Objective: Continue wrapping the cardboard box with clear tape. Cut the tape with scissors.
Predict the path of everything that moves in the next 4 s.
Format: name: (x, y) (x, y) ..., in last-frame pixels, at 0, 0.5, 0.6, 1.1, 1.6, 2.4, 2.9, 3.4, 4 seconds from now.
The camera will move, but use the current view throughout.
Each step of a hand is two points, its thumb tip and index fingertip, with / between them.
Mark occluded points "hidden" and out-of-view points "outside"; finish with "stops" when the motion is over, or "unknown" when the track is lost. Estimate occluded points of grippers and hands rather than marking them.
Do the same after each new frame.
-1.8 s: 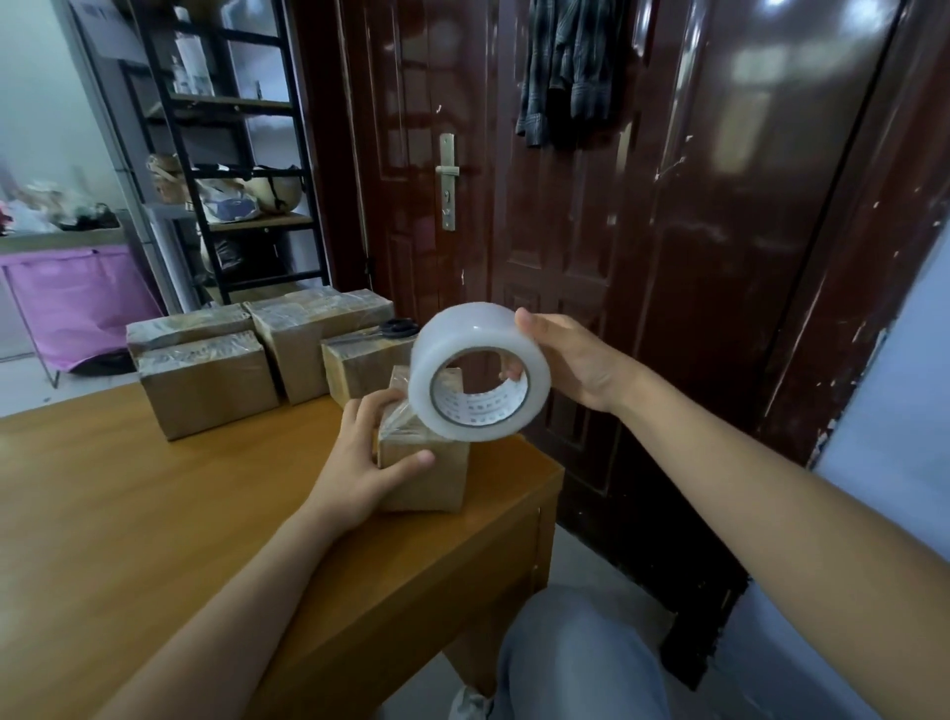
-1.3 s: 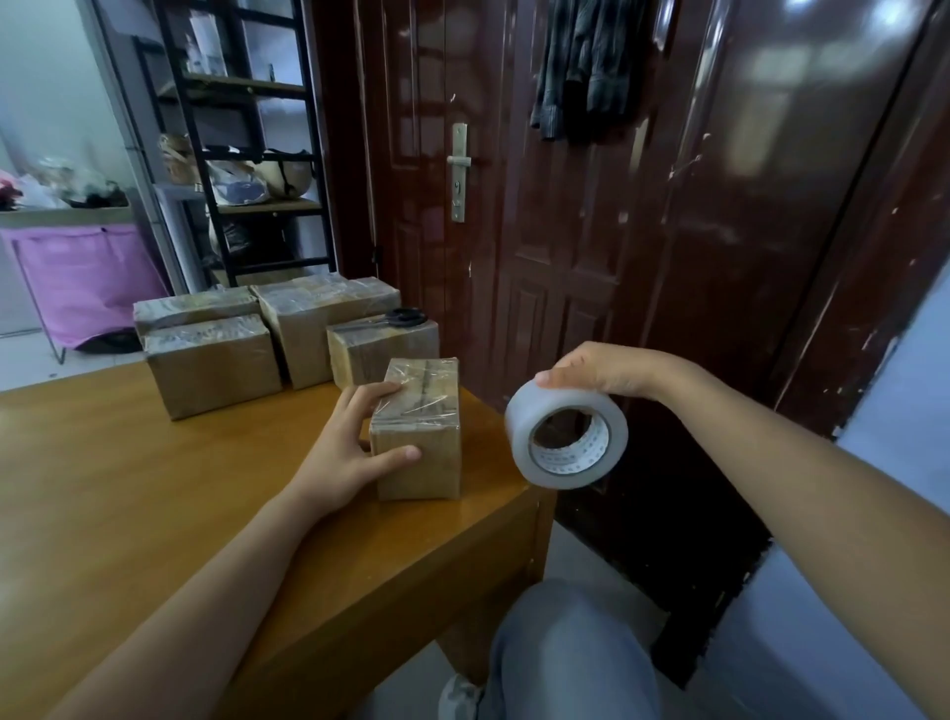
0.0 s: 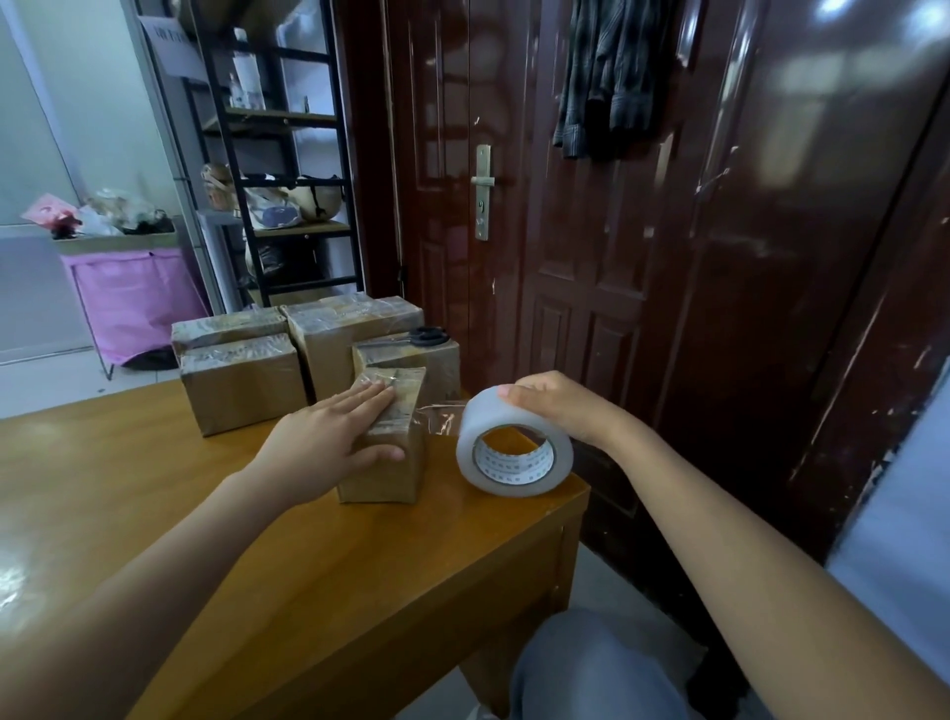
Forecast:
clear tape roll: (514, 442) (507, 462) (509, 465) (515, 472) (517, 462) (520, 463) (515, 457) (523, 461) (528, 463)
small taped cardboard box: (386, 438) (383, 435) (382, 435) (391, 446) (405, 408) (397, 396) stops
black-handled scissors: (417, 338) (417, 338) (417, 338) (417, 338) (417, 338) (425, 337) (456, 308) (483, 375) (482, 389)
left hand: (398, 457)/(398, 373) (396, 451)/(395, 376) (394, 450)/(393, 378) (473, 426)/(398, 417) (456, 431)/(386, 422) (456, 430)/(383, 422) (466, 416)/(405, 417) (470, 419)/(408, 400) (466, 416)/(395, 397)
right hand: (489, 390)/(512, 416) (455, 400)/(480, 413) (454, 403)/(477, 417) (457, 416)/(496, 442) (456, 398)/(485, 424) (433, 330)/(427, 326) (473, 322)/(471, 295) (490, 395)/(500, 348) (488, 392)/(484, 361)

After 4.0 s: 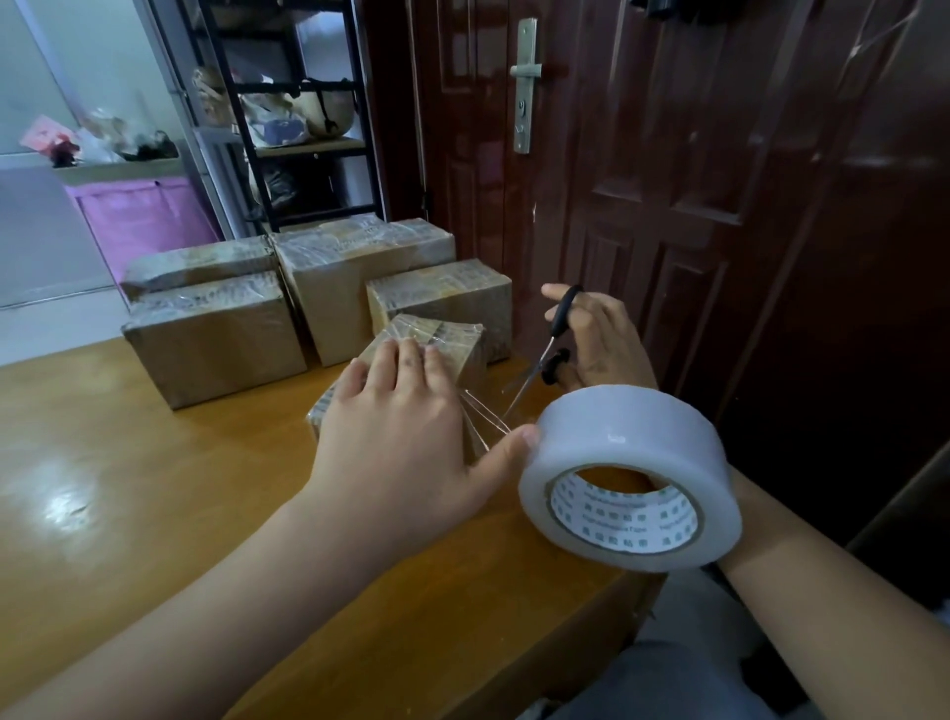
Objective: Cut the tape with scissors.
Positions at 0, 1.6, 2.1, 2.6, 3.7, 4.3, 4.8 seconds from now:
black-handled scissors: (545, 355) hidden hidden (545, 345) (461, 260) (459, 275) (459, 275)
left hand: (532, 409)/(418, 366) (535, 414)/(420, 352) (531, 412)/(418, 359) (535, 414)/(421, 353) (525, 422)/(421, 358) (527, 428)/(433, 323) (532, 420)/(419, 373)

